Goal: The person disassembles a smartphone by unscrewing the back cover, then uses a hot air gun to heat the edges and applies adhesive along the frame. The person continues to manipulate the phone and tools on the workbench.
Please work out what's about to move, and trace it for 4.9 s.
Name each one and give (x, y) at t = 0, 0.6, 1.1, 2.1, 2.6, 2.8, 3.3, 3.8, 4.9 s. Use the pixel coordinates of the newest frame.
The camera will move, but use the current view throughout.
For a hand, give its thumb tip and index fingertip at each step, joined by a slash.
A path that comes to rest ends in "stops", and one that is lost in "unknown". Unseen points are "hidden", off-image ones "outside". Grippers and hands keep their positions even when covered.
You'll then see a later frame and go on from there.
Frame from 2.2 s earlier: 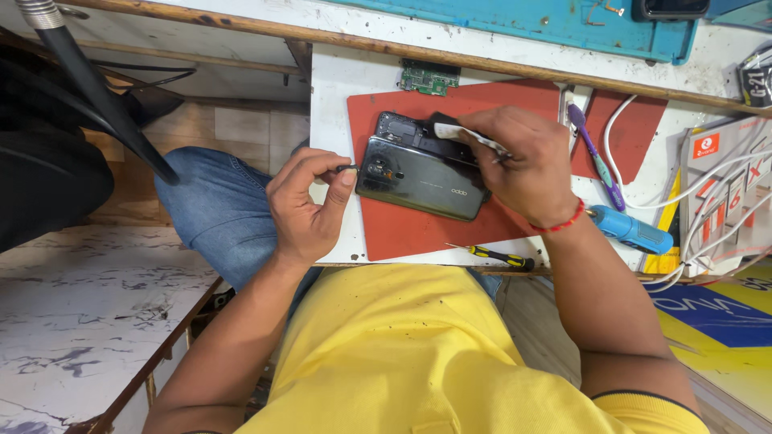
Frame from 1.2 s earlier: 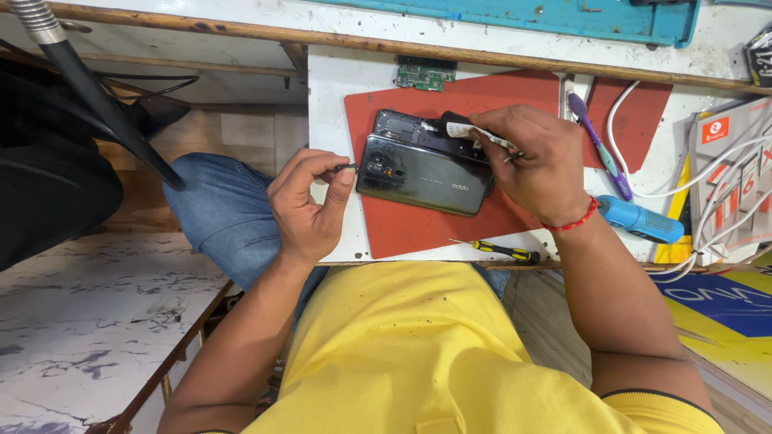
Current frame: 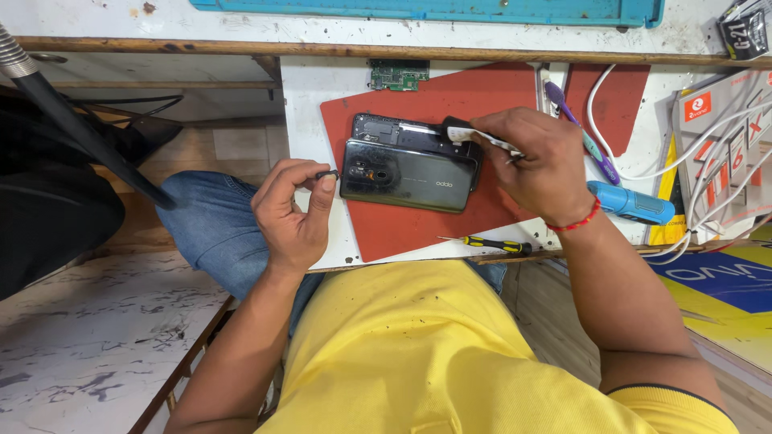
black and white glue tube: (485, 139) (507, 146) (524, 148) (522, 146) (536, 152) (537, 157) (528, 150) (539, 159) (533, 169)
left hand: (333, 176)/(325, 169) (334, 173)/(327, 167) (333, 173)/(327, 168) (334, 173)/(327, 166) (335, 173)/(328, 168) (336, 172)/(328, 168) (333, 173)/(326, 167) (333, 173)/(327, 168) (383, 219)/(394, 145)
right hand: (482, 139)/(479, 127) (506, 145)/(500, 129) (524, 150)/(520, 135) (523, 150)/(519, 135) (538, 157)/(533, 141) (541, 160)/(536, 143) (532, 156)/(529, 138) (540, 161)/(538, 145) (534, 172)/(533, 157)

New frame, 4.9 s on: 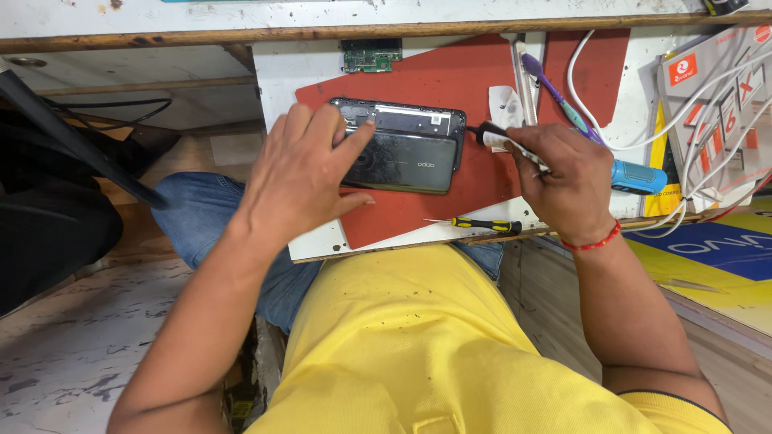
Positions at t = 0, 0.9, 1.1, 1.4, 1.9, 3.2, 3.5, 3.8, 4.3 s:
black and white glue tube: (514, 146) (504, 181) (504, 186) (504, 178) (503, 174) (469, 190) (458, 190) (449, 187) (450, 188)
glossy Oppo phone back cover: (392, 162) (393, 132) (392, 122) (393, 122) (392, 124) (387, 129) (387, 132) (389, 130) (381, 125)
left hand: (365, 207)/(369, 131) (365, 170)/(357, 102) (368, 164)/(354, 95) (370, 165)/(354, 92) (368, 166)/(355, 95) (363, 170)/(349, 104) (363, 168)/(348, 105) (364, 169)/(349, 106) (318, 178)/(305, 101)
right hand: (516, 149)/(512, 133) (511, 185)/(498, 168) (509, 191)/(497, 172) (507, 181)/(499, 164) (505, 175)/(498, 160) (475, 195)/(464, 180) (463, 192)/(450, 177) (452, 189)/(440, 175) (452, 189)/(441, 174)

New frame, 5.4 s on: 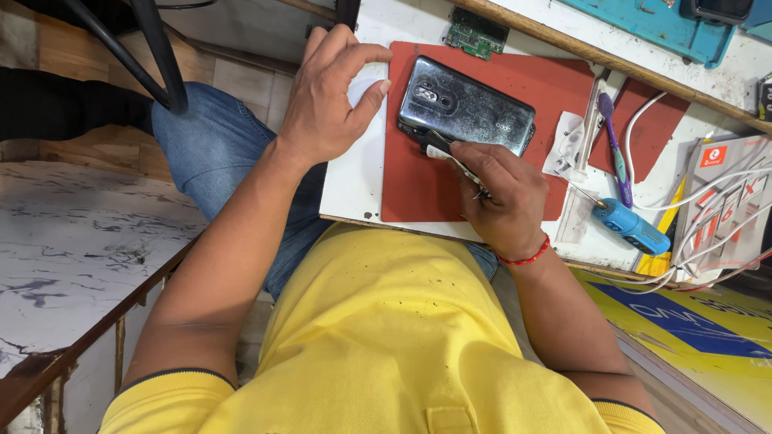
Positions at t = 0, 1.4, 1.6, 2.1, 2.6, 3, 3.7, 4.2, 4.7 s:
black and white glue tube: (458, 165) (486, 175) (492, 179) (502, 185) (509, 193) (520, 195) (535, 205) (547, 213) (571, 206)
right hand: (466, 168)/(456, 149) (492, 184)/(487, 162) (498, 186)/(495, 165) (506, 191)/(506, 173) (514, 198)/(514, 178) (524, 202)/(526, 182) (539, 210)/(545, 192) (553, 218)/(556, 199) (573, 201)/(586, 195)

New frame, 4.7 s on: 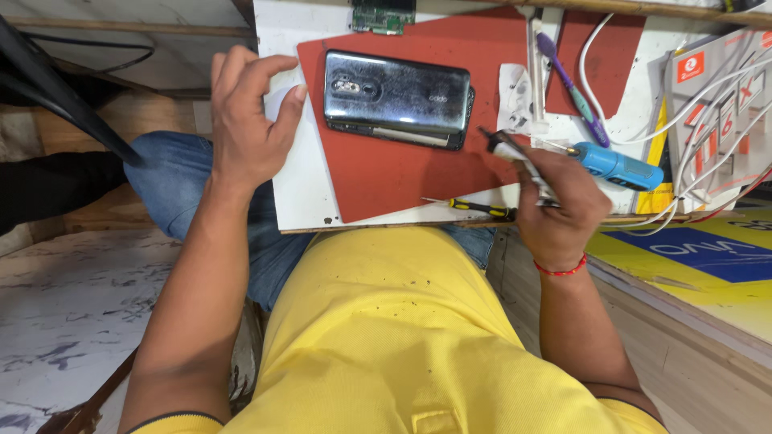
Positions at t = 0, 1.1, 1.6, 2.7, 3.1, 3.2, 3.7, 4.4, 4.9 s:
black and white glue tube: (525, 169) (348, 139) (256, 153) (285, 91) (288, 96) (289, 96) (291, 100) (288, 111) (287, 120)
glossy Oppo phone back cover: (397, 92) (397, 92) (393, 101) (410, 109) stops
left hand: (303, 88)/(291, 69) (364, 172)/(378, 153) (266, 158)/(267, 137) (278, 104)/(288, 80) (277, 112)/(287, 88) (277, 112)/(287, 88) (281, 117)/(290, 103) (280, 129)/(290, 116) (281, 140)/(289, 132)
right hand: (527, 163)/(536, 154) (364, 219)/(367, 162) (414, 152)/(404, 56) (430, 157)/(436, 61) stops

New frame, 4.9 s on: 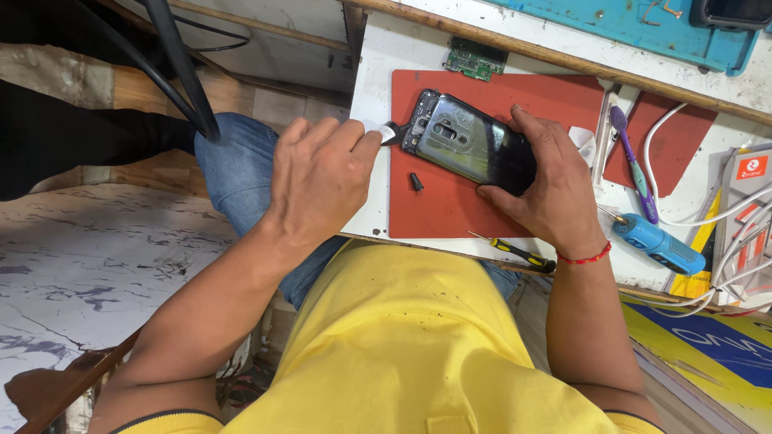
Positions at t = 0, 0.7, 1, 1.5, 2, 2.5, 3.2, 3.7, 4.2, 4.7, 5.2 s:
black and white glue tube: (370, 134) (364, 143) (363, 147) (361, 152) (361, 158) (354, 157) (434, 55) outside outside stops
glossy Oppo phone back cover: (476, 145) (476, 145) (477, 144) (476, 144) (476, 144) (473, 145) (465, 145) (465, 144) (463, 144) (483, 145) (489, 161)
black smartphone body: (419, 121) (419, 121) (419, 121) (419, 121) (419, 121) (419, 121) (419, 121) (419, 121) (419, 121) (488, 149) (495, 167)
left hand: (360, 150)/(369, 144) (358, 158)/(368, 150) (359, 161)/(368, 153) (357, 167)/(367, 157) (357, 172)/(366, 162) (351, 169)/(359, 157) unknown
right hand: (484, 192)/(517, 108) (483, 192)/(517, 108) (483, 191)/(517, 107) (483, 191)/(517, 108) (483, 191)/(516, 107) (481, 192)/(511, 111) (473, 193)/(480, 139) (471, 192)/(479, 141) (472, 186)/(480, 141) (523, 204)/(550, 155) (510, 191)/(535, 143)

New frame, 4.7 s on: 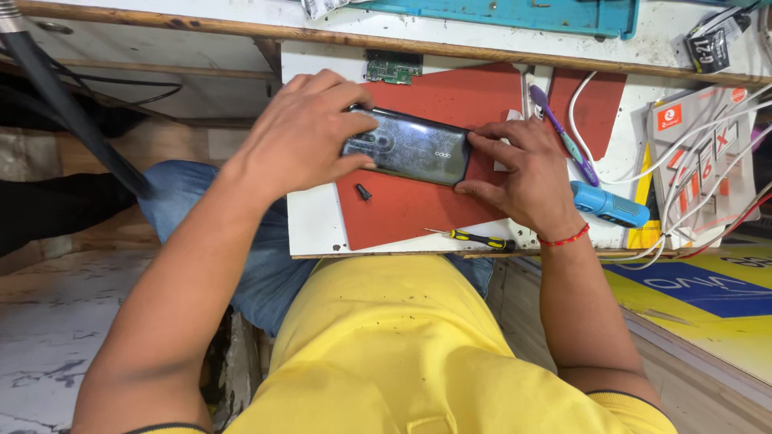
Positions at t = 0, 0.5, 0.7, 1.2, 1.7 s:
glossy Oppo phone back cover: (405, 145) (418, 157) (419, 156) (405, 174) (375, 167)
black smartphone body: (405, 148) (419, 163) (422, 165) (409, 180) (376, 171)
left hand: (367, 167)/(369, 128) (399, 180)/(395, 120) (392, 180)/(392, 115) (406, 191)/(383, 179) (371, 175)/(376, 149)
right hand: (462, 191)/(474, 140) (448, 181)/(458, 131) (447, 180)/(466, 138) (443, 161)/(462, 116) (384, 153)/(371, 136)

